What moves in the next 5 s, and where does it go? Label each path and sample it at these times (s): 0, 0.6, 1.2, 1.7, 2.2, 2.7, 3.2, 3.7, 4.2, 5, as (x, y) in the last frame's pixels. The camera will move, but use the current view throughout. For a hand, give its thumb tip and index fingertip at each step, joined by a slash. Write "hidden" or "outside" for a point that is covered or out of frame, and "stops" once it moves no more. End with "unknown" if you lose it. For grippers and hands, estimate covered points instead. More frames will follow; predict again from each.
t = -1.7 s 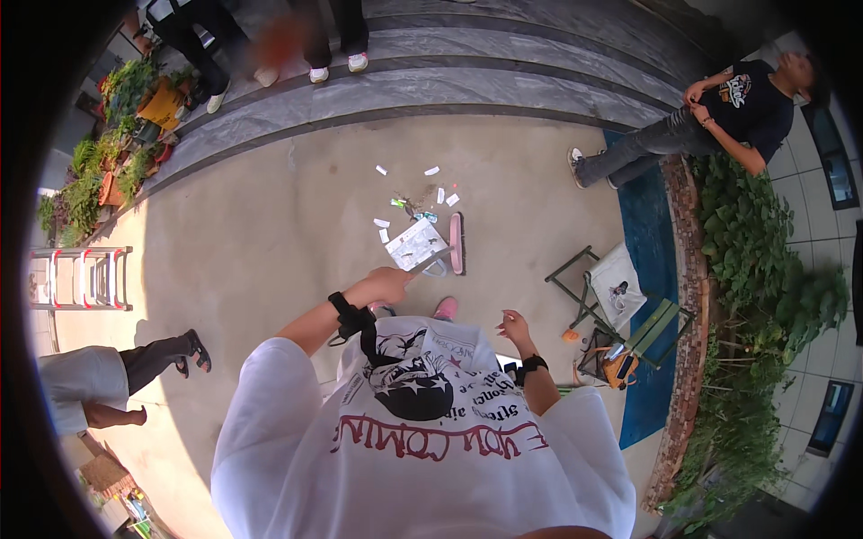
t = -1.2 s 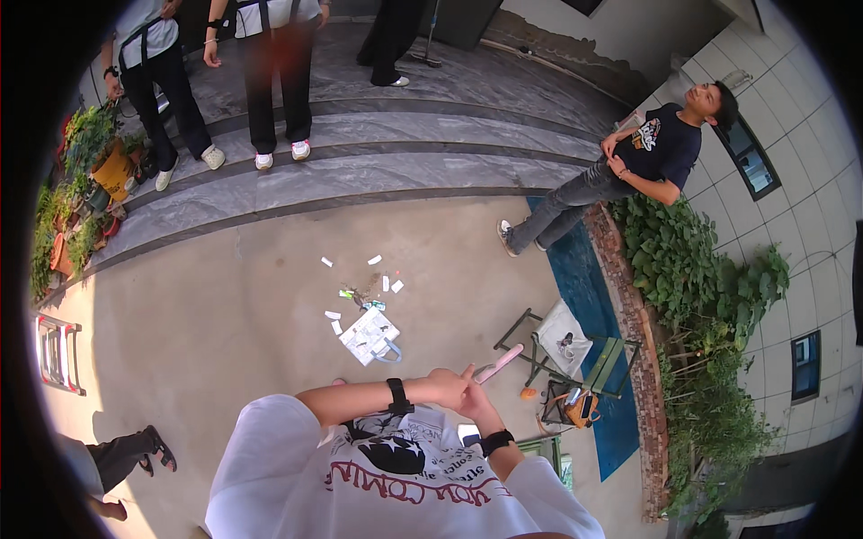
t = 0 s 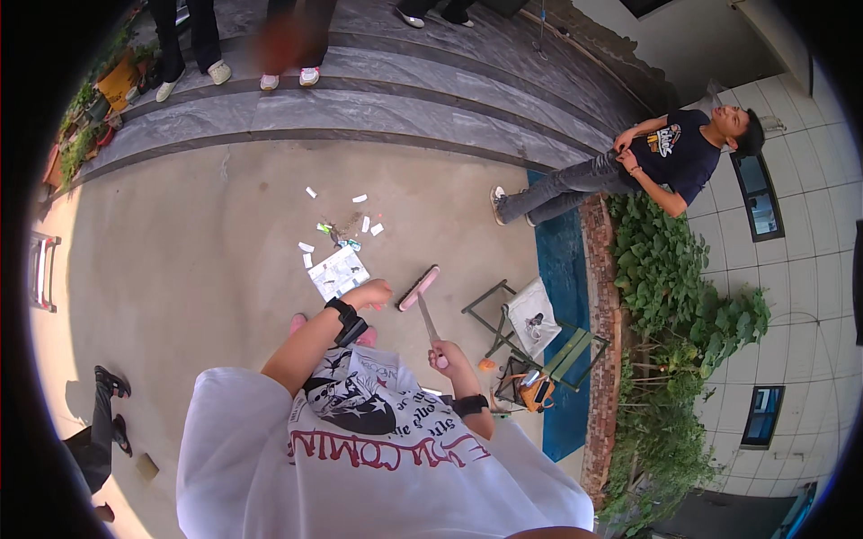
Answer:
pink broom: (419, 288) (343, 262) (352, 182) (349, 150) (371, 204) (402, 228) (414, 229) (417, 178) (424, 150) (416, 224)
small paper scraps and litter: (337, 232) (337, 232) (337, 232) (337, 232) (380, 206) (399, 201) (409, 205) (412, 203) (405, 203) (390, 223)
left hand: (390, 294)/(389, 292) (384, 297)/(372, 307) (375, 241)/(371, 246) (358, 209)/(351, 206) (378, 268)/(378, 264) (395, 276)/(395, 273) (378, 245)/(382, 247) (398, 214)/(411, 217) (412, 186)/(413, 187) (343, 264)/(354, 260)
right hand: (433, 339)/(433, 341) (400, 335)/(396, 333) (375, 265)/(371, 257) (354, 212)/(351, 212) (382, 275)/(376, 273) (406, 281)/(399, 278) (390, 249)/(390, 241) (402, 210)/(397, 213) (409, 195)/(407, 190) (429, 325)/(426, 322)

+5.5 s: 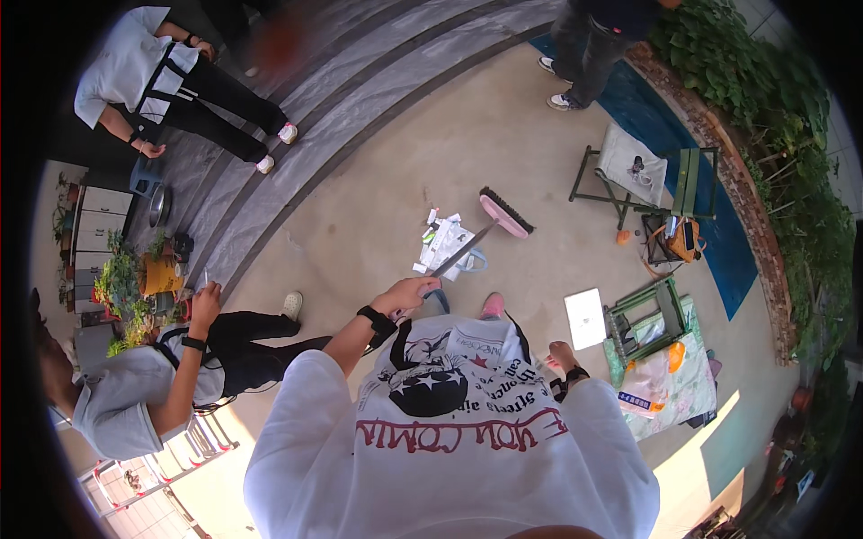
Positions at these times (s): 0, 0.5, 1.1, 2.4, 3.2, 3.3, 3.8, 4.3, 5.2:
pink broom: (504, 214) (529, 233) (489, 234) (603, 216) (548, 262) (562, 265) (670, 278) (652, 252) (683, 313)
left hand: (422, 296)/(436, 279) (436, 291)/(442, 269) (403, 279)/(412, 262) (513, 255)/(518, 233) (435, 285)/(428, 281) (459, 281)/(450, 278) (538, 274)/(541, 269) (531, 253)/(537, 245) (612, 270)/(614, 275)
right hand: (552, 342)/(548, 342) (717, 371)/(669, 371) outside (578, 365)/(576, 364) (561, 386)/(557, 384) (557, 382)/(553, 381) (564, 407)/(559, 404) (588, 383)/(584, 379) (535, 406)/(531, 402)

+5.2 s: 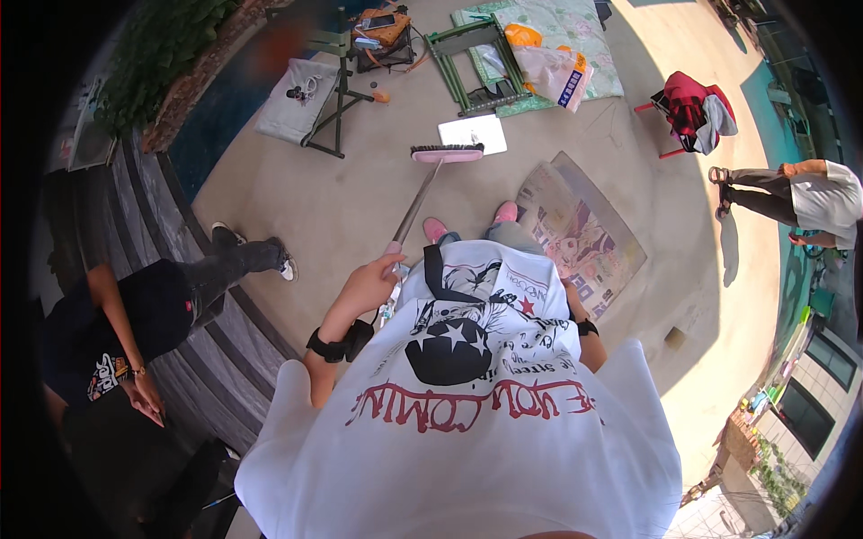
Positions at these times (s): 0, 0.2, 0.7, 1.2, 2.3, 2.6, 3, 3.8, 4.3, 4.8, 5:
pink broom: (446, 155) (520, 152) (680, 195) (652, 182) (763, 363) (757, 430) (746, 466) outside (685, 523) (745, 503) (753, 502)
left hand: (392, 273)/(400, 259) (437, 254)/(447, 240) (597, 215)/(603, 206) (599, 164)/(601, 163) (765, 335)/(759, 335) (775, 395)/(770, 394) (764, 442)/(760, 442) outside (699, 508)/(698, 507) (766, 477)/(762, 480) (772, 476)/(769, 478)
right hand: (553, 278)/(551, 277) (557, 291)/(552, 291) (612, 293)/(607, 290) (587, 297)/(580, 293) (641, 398)/(637, 391) (653, 424)/(649, 416) (670, 467)/(668, 461) outside (697, 518)/(693, 509) (729, 503)/(724, 499) (706, 514)/(701, 511)

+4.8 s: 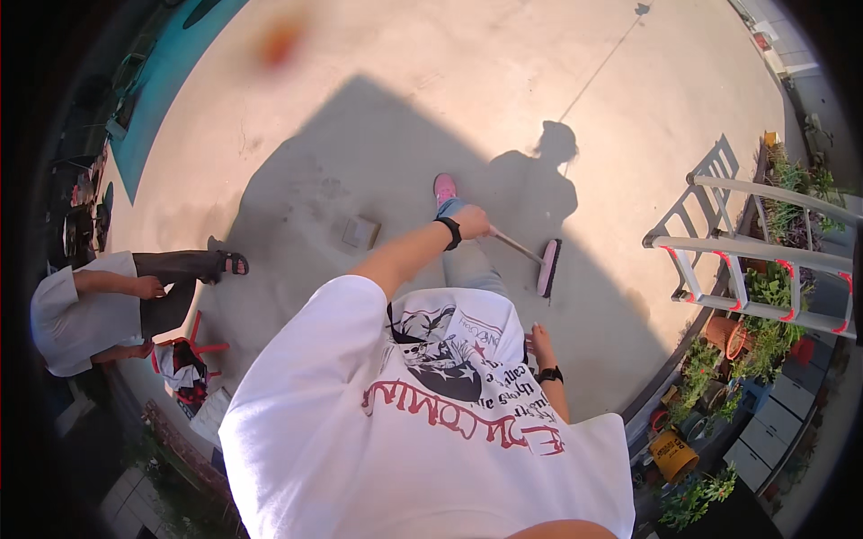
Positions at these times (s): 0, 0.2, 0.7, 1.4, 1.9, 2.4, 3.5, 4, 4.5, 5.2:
pink broom: (547, 267) (557, 221) (504, 185) (579, 289) (567, 261) (521, 252) (377, 287) (319, 343) (294, 383) (268, 408)
left hand: (479, 230)/(492, 233) (458, 246)/(470, 239) (543, 233)/(538, 228) (575, 270)/(578, 270) (565, 253)/(567, 248) (509, 246)/(512, 242) (371, 292)/(374, 288) (321, 336)/(321, 333) (287, 371)/(286, 367) (275, 409)/(274, 405)
right hand: (534, 322)/(532, 322) (557, 351)/(554, 351) (629, 216)/(626, 214) (596, 250)/(588, 249) (573, 249)/(570, 253) (512, 238)/(515, 238) (364, 292)/(367, 291) (308, 336)/(312, 334) (273, 376)/(277, 373) (258, 417)/(261, 414)

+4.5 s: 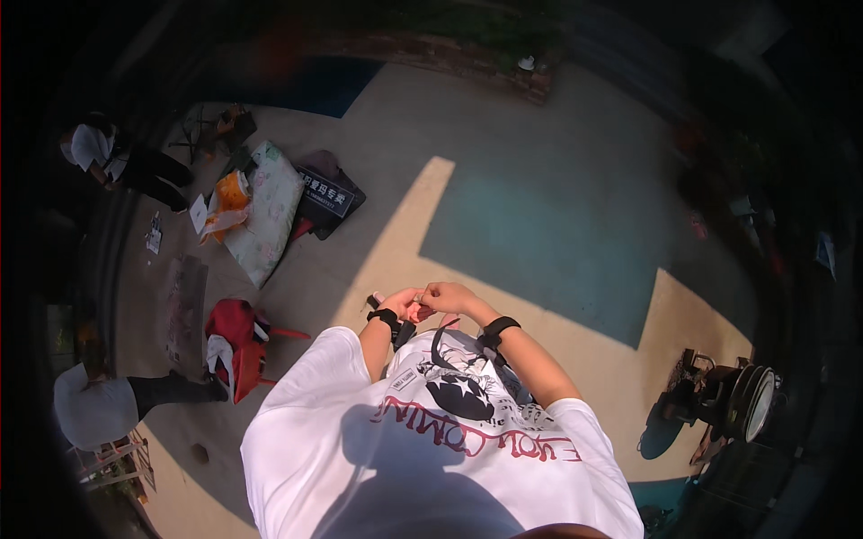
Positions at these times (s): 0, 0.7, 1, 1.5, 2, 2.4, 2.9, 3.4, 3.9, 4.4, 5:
pink broom: (378, 300) (444, 164) (443, 107) (432, 19) (438, 7) (416, 17) (346, 25) (306, 17) (304, 38) (277, 61) (291, 34)
left hand: (426, 292)/(432, 301) (439, 163)/(444, 169) (437, 116)/(440, 119) (430, 42)/(434, 44) (434, 30)/(439, 32) (418, 29)/(422, 33) (362, 28)/(366, 32) (319, 19)/(322, 20) (306, 48)/(309, 50) (251, 86)/(253, 90) (268, 58)/(267, 61)
right hand: (425, 296)/(429, 300) (446, 130)/(447, 139) (445, 79)/(447, 86) (435, 25)/(434, 29) (437, 15)/(438, 19) (420, 19)/(419, 23) (361, 16)/(359, 18) (312, 9)/(316, 10) (296, 25)/(298, 27) (315, 47)/(320, 50) (307, 48)/(310, 52)

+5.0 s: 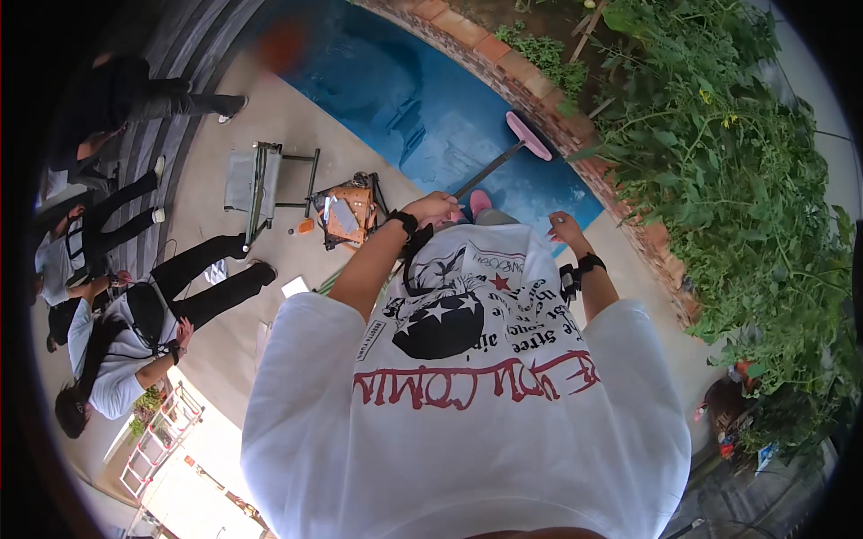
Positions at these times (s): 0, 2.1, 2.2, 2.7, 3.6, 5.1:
pink broom: (529, 136) (453, 118) (459, 127) (480, 157) (482, 287) (565, 385)
left hand: (462, 205)/(457, 208) (475, 168)/(476, 172) (467, 187)/(466, 189) (457, 277)/(457, 272) (509, 345)/(510, 340) (623, 391)/(620, 379)
right hand: (550, 213)/(548, 213) (471, 166)/(470, 168) (483, 182)/(490, 181) (516, 225)/(513, 227) (574, 339)/(572, 318) (621, 394)/(621, 390)

